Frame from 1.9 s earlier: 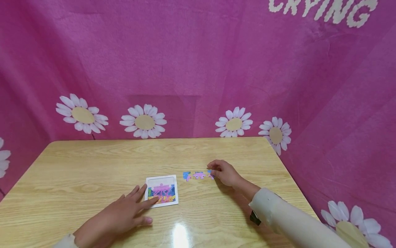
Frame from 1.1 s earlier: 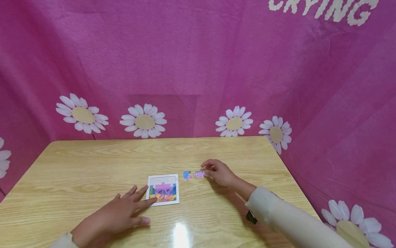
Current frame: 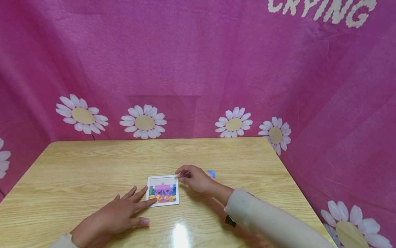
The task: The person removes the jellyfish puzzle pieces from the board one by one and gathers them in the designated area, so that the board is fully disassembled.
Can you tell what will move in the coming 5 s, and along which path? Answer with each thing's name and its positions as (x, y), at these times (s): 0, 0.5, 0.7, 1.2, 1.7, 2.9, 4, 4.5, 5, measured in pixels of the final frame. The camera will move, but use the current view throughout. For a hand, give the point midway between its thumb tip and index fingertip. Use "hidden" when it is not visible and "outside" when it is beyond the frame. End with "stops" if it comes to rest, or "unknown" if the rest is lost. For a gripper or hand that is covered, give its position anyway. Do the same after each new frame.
green and pink jigsaw piece: (154, 190) (154, 190) (154, 190) (154, 190) (154, 190) (153, 189) (156, 188) (158, 187) (165, 186)
right hand: (181, 175) (169, 179) (165, 181) (162, 186) (163, 188) (160, 186) (162, 183) (164, 182) (171, 181)

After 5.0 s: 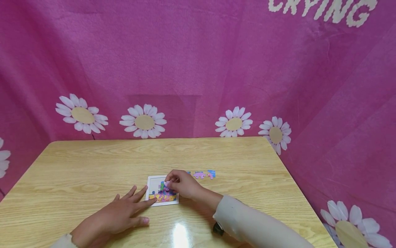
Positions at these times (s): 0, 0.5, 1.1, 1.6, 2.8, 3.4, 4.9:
green and pink jigsaw piece: (165, 186) (174, 187) (186, 187) (189, 188) (189, 188) hidden hidden
right hand: (171, 181) (179, 182) (191, 183) (194, 183) (192, 183) (178, 182) (171, 187)

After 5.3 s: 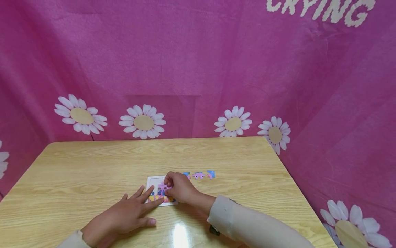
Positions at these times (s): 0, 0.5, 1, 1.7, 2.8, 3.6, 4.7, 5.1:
pink and purple cross-shaped jigsaw piece: (162, 189) (162, 189) (161, 188) (168, 187) (189, 184) (202, 185) stops
right hand: (169, 186) (168, 186) (168, 185) (173, 182) (194, 180) (206, 182) stops

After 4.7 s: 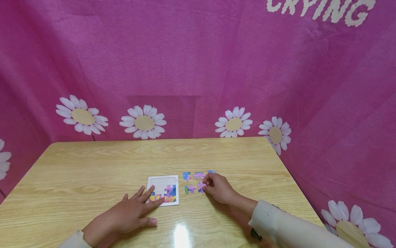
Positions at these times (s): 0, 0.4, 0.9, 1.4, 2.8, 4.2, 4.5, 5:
dark blue and pink jigsaw piece: (171, 189) (171, 189) (171, 189) (171, 189) (171, 190) (172, 185) (176, 184) (186, 182)
right hand: (206, 184) (206, 183) (200, 181) (188, 183) (178, 187) (178, 181) (180, 180) (189, 180)

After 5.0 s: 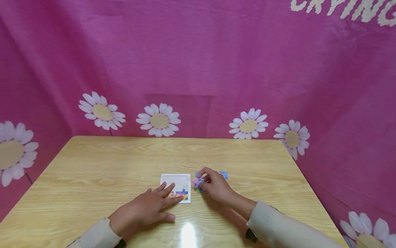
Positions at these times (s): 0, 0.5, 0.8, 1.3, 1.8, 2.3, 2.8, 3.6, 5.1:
dark blue and pink jigsaw piece: (199, 182) (209, 183) (215, 184) (222, 184) (226, 186) stops
right hand: (202, 179) (212, 179) (216, 180) (223, 181) (227, 182) (228, 183) (228, 184) (228, 184) (185, 184)

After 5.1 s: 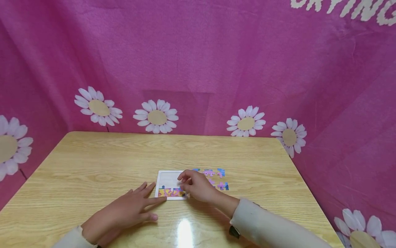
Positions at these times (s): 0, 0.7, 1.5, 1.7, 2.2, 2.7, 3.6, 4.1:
yellow and orange corner jigsaw piece: (163, 192) (163, 192) (163, 192) (162, 192) (163, 192) (169, 190) (193, 192) (199, 198)
right hand: (183, 181) (170, 188) (169, 188) (169, 187) (168, 186) (174, 183) (196, 185) (202, 191)

